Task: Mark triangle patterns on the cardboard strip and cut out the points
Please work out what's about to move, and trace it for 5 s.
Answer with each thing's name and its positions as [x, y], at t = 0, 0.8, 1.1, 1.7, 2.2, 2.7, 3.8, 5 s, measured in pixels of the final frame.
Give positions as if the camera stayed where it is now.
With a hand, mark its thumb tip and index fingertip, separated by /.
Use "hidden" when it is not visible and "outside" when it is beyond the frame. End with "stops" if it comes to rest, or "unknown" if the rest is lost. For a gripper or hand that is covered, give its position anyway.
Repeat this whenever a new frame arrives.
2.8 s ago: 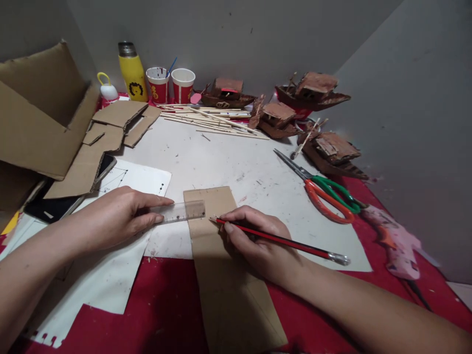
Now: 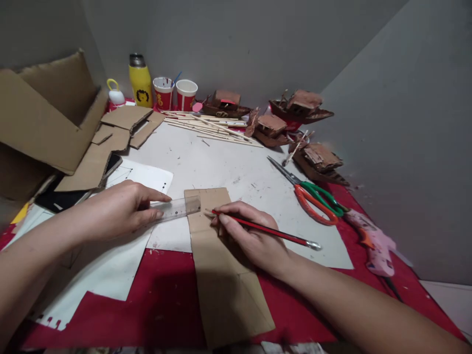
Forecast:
brown cardboard strip: [223, 262] [223, 262] [223, 267] [237, 252] [255, 238] [258, 230] [265, 227] [265, 227]
clear plastic ruler: [165, 209] [232, 186] [231, 200] [223, 178] [272, 179] [277, 193] [246, 230] [241, 208]
red and black pencil: [263, 228] [350, 225] [338, 247] [315, 211] [420, 243] [420, 261] [373, 245] [367, 222]
left hand: [165, 210]/[171, 202] [182, 231]/[187, 179] [201, 291]/[193, 248] [226, 290]/[211, 233] [194, 227]/[189, 214] [201, 249]/[196, 237] [202, 230]/[212, 205] [202, 191]/[205, 194]
right hand: [221, 215]/[215, 215] [299, 194]/[278, 195] [289, 214]/[285, 218] [268, 187]/[268, 191] [344, 196]/[330, 196] [356, 214]/[332, 211] [296, 226]/[285, 225] [293, 198]/[279, 199]

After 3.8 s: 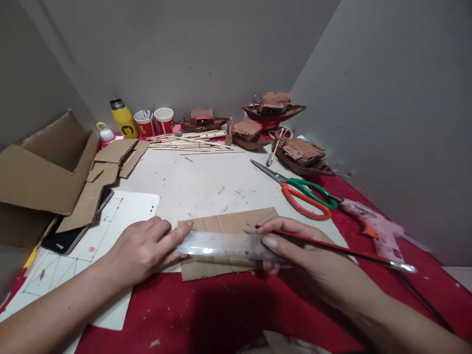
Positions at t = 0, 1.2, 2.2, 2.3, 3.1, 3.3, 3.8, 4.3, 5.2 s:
brown cardboard strip: [230, 241] [230, 241] [230, 241] [222, 250] [233, 237] stops
clear plastic ruler: [223, 246] [212, 226] [173, 199] [180, 205] [192, 243] [194, 243] [191, 238] [190, 238] [189, 235]
red and black pencil: [332, 247] [321, 224] [249, 258] [240, 258] [259, 262] [266, 262] [266, 256] stops
left hand: [184, 251]/[191, 225] [174, 217]/[180, 217] [182, 203]/[177, 210] [189, 206]/[187, 216] [216, 306]/[213, 258] [213, 306]/[214, 258] [206, 306]/[209, 248] [202, 302]/[206, 250] [208, 296]/[203, 244]
right hand: [263, 236]/[259, 235] [256, 210]/[250, 210] [209, 251]/[206, 211] [215, 240]/[208, 214] [233, 268]/[225, 231] [248, 285]/[241, 221] [246, 273]/[244, 218] [248, 274]/[245, 220] [249, 271]/[244, 221]

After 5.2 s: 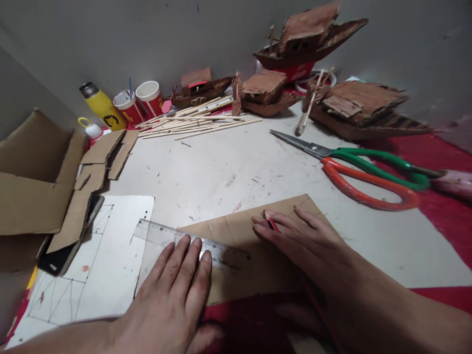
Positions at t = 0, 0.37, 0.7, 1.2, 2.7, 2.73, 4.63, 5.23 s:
left hand: [219, 325]/[207, 258] [215, 324]/[207, 258] [214, 332]/[215, 262] [214, 303]/[216, 259] [213, 303]/[214, 261] [213, 302]/[214, 261] [205, 300]/[215, 261] [210, 297]/[213, 258]
right hand: [274, 289]/[262, 229] [278, 286]/[261, 229] [276, 285]/[259, 230] [277, 287]/[259, 231] [277, 279]/[258, 227] [278, 279]/[258, 228] unknown

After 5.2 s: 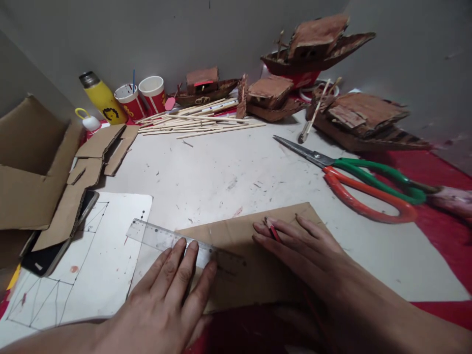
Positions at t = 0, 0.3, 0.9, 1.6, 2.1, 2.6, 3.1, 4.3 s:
red and black pencil: [299, 280] [296, 275] [297, 277] [303, 296] [303, 296] [302, 295] [305, 304] [269, 248]
left hand: [208, 305]/[212, 263] [209, 312]/[213, 265] [202, 304]/[213, 265] [202, 303]/[212, 265] [201, 304]/[211, 265] [198, 304]/[211, 265] [208, 306]/[210, 264] [199, 310]/[212, 268]
right hand: [276, 290]/[259, 236] [274, 287]/[258, 238] [276, 289]/[258, 237] [275, 296]/[253, 239] [282, 289]/[254, 242] [280, 289]/[255, 241] [280, 293]/[258, 245] [224, 233]/[208, 221]

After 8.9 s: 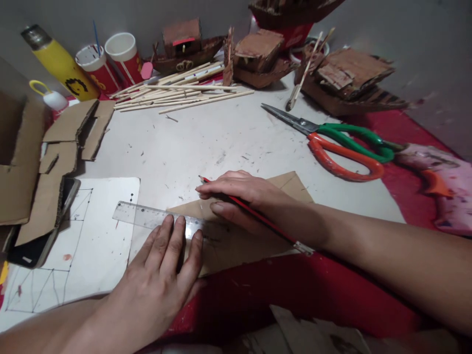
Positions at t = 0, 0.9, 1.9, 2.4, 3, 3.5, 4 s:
red and black pencil: [255, 214] [226, 166] [245, 151] [214, 185] [206, 191] [207, 188] [213, 178]
right hand: [215, 205]/[195, 195] [184, 178]/[182, 188] [195, 163]/[199, 172] [181, 205]/[182, 211] [175, 208]/[173, 215] [177, 207]/[181, 217] [192, 207]/[199, 219]

